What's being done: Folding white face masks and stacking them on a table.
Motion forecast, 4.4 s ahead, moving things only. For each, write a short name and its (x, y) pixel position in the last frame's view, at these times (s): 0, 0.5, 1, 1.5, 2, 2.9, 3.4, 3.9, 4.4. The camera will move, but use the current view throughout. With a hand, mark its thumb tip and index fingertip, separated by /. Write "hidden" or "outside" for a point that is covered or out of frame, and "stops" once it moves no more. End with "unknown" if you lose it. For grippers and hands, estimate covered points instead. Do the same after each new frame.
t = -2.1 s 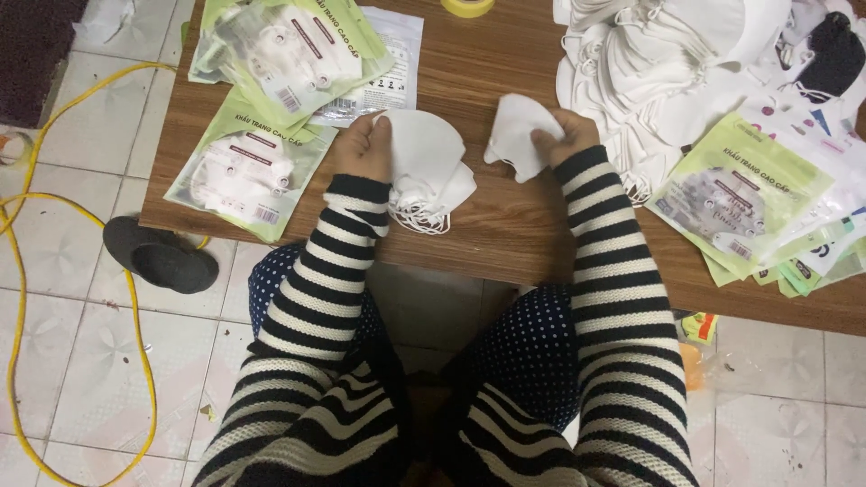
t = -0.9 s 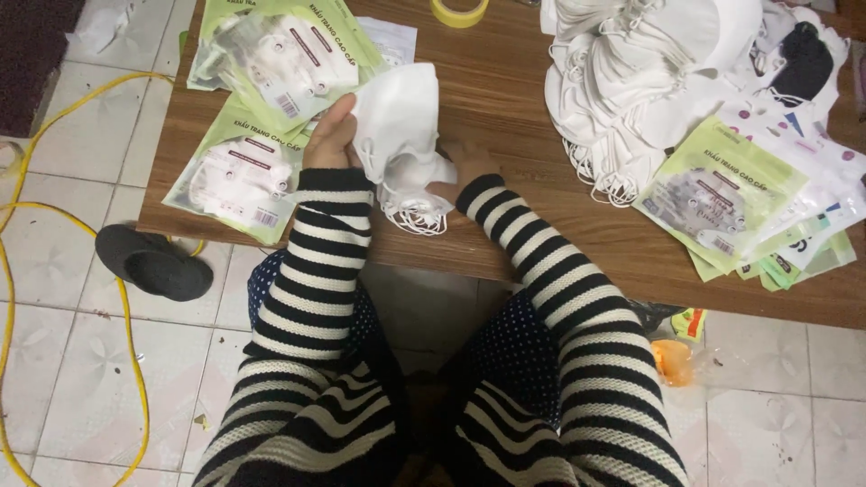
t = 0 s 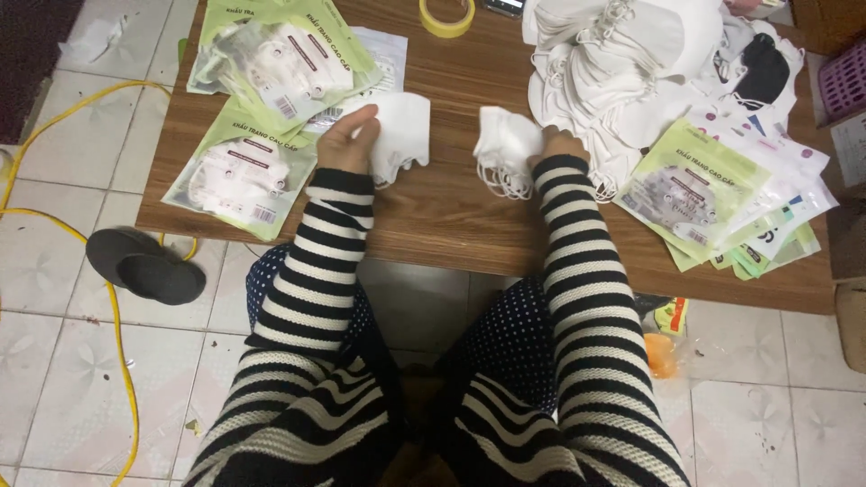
stack of folded white face masks: (399, 133) (407, 142) (407, 143) (432, 162) (434, 158) (428, 140) (433, 140) (456, 152) (449, 149)
left hand: (373, 120)/(367, 105) (397, 129)/(396, 118) (427, 140)/(409, 130) (407, 136)/(413, 137) (414, 136)/(415, 136) (417, 106)/(409, 109) (430, 109)/(434, 117) (435, 110)/(438, 130) (425, 103)/(423, 131)
right hand: (537, 157)/(548, 137) (549, 144)/(555, 132) (477, 150)/(480, 135) (513, 150)/(533, 124) (508, 155)/(532, 118) (531, 130)/(526, 126) (497, 128)/(499, 123) (506, 123)/(508, 117) (508, 148)/(529, 116)

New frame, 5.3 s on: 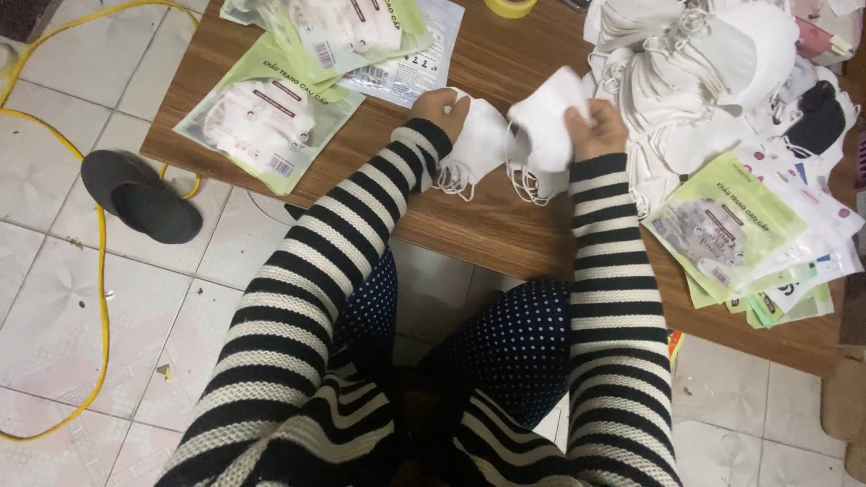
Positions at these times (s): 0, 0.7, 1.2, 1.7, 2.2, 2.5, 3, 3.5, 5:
stack of folded white face masks: (474, 141) (479, 145) (478, 148) (475, 151) (470, 149) (475, 162) (479, 147) (480, 145) (469, 135)
small bunch of white face masks: (536, 173) (536, 173) (536, 173) (535, 158) (558, 167) stops
left hand: (462, 94)/(452, 118) (468, 114)/(469, 105) (461, 122)/(480, 76) (461, 118)/(477, 116) (480, 101)/(474, 110) (498, 112)/(489, 125) (479, 101)/(477, 112) (480, 102)/(477, 113) (465, 92)/(467, 103)
right hand: (576, 105)/(581, 104) (543, 139)/(551, 129) (533, 162)/(569, 127) (533, 161)/(564, 141) (563, 108)/(573, 108) (507, 132)/(516, 128) (530, 145)/(548, 136) (530, 155)/(563, 129) (541, 123)/(547, 120)

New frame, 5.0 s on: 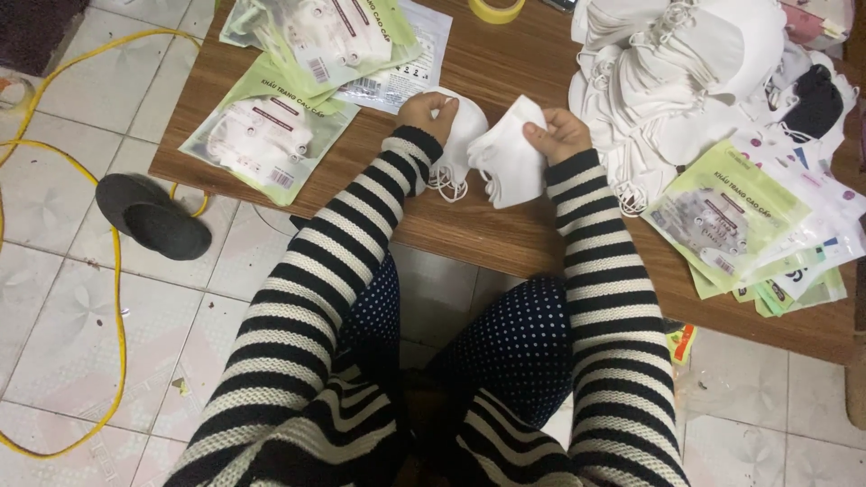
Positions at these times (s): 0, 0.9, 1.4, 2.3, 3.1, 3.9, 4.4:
stack of folded white face masks: (457, 138) (466, 162) (468, 157) (470, 158) (472, 148) (468, 154) (466, 154)
left hand: (450, 95)/(453, 106) (468, 106)/(472, 115) (444, 93)/(452, 98) (454, 84)/(459, 99) (455, 116)/(474, 117) (455, 117)/(464, 115) (455, 116)/(460, 117)
right hand: (527, 122)/(533, 118) (512, 120)/(508, 123) (515, 121)/(516, 126) (523, 128)/(526, 118) (530, 156)/(558, 133) (545, 138)/(548, 137) (527, 158)/(553, 133)

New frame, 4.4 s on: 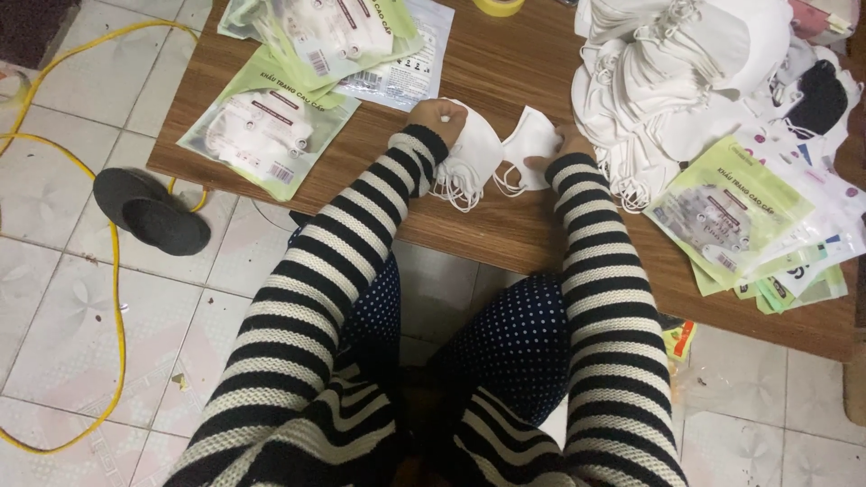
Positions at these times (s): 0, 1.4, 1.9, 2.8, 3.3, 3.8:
stack of folded white face masks: (470, 152) (470, 155) (469, 142) (468, 144) (461, 174) (460, 179)
small bunch of white face masks: (529, 149) (529, 149) (544, 145) (542, 135) (499, 129) (478, 109)
left hand: (460, 113)/(464, 114) (463, 111)/(461, 125) (453, 95)/(448, 93) (447, 97)/(450, 113) (457, 92)/(464, 113) (433, 75)/(418, 75)
right hand: (531, 156)/(558, 131) (486, 141)/(496, 115) (541, 150)/(567, 136) (549, 139)/(558, 137) (499, 133)/(511, 132) (494, 134)/(501, 136)

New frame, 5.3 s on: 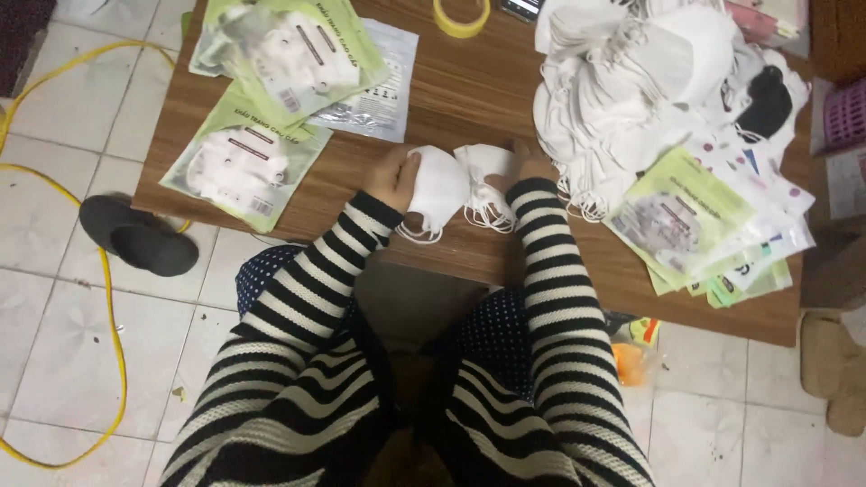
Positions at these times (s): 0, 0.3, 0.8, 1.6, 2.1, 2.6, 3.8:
stack of folded white face masks: (436, 189) (416, 160) (432, 177) (444, 191) (434, 179) (446, 200) (439, 188)
small bunch of white face masks: (486, 180) (484, 175) (506, 133) stops
left hand: (416, 152)/(421, 153) (400, 138)/(407, 133) (426, 154)/(436, 154) (424, 157)/(436, 163) (418, 151)/(427, 149) (434, 165)/(442, 167) (426, 155)/(436, 164)
right hand: (490, 175)/(517, 141) (492, 175)/(516, 154) (479, 181)/(486, 174) (501, 192)/(523, 169) (494, 179)/(509, 171) (467, 183)/(478, 174) (496, 191)/(518, 169)

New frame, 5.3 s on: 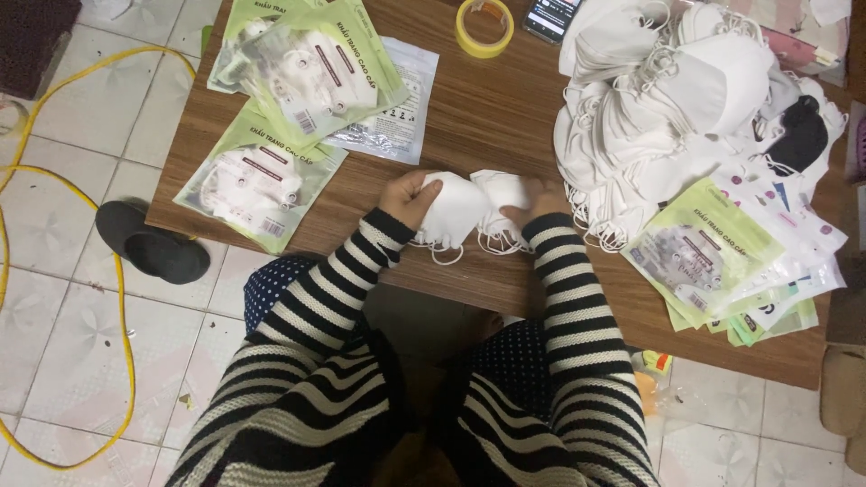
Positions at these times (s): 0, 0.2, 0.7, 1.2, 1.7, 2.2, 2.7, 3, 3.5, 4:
stack of folded white face masks: (451, 210) (450, 209) (439, 206) (450, 221) (461, 225) (457, 212) (455, 211) (456, 212) (455, 210) (441, 190)
small bunch of white face masks: (501, 206) (501, 206) (501, 206) (501, 206) (501, 206) (501, 206) (501, 206) (514, 198) (523, 201) (581, 192)
left hand: (438, 182)/(443, 177) (437, 181)/(441, 174) (434, 180)/(437, 173) (443, 190)/(448, 182) (451, 209)/(463, 199) (440, 198)/(456, 190) (440, 197)/(454, 189) (440, 197)/(454, 189) (438, 197)/(454, 188) (437, 184)/(441, 172)
right hand: (500, 208)/(526, 183) (503, 207)/(525, 183) (492, 203)/(502, 195) (458, 209)/(478, 185) (469, 209)/(479, 206) (493, 207)/(514, 186) (495, 211)/(509, 202) (491, 208)/(524, 168) (492, 210)/(526, 168) (522, 181)/(530, 179)

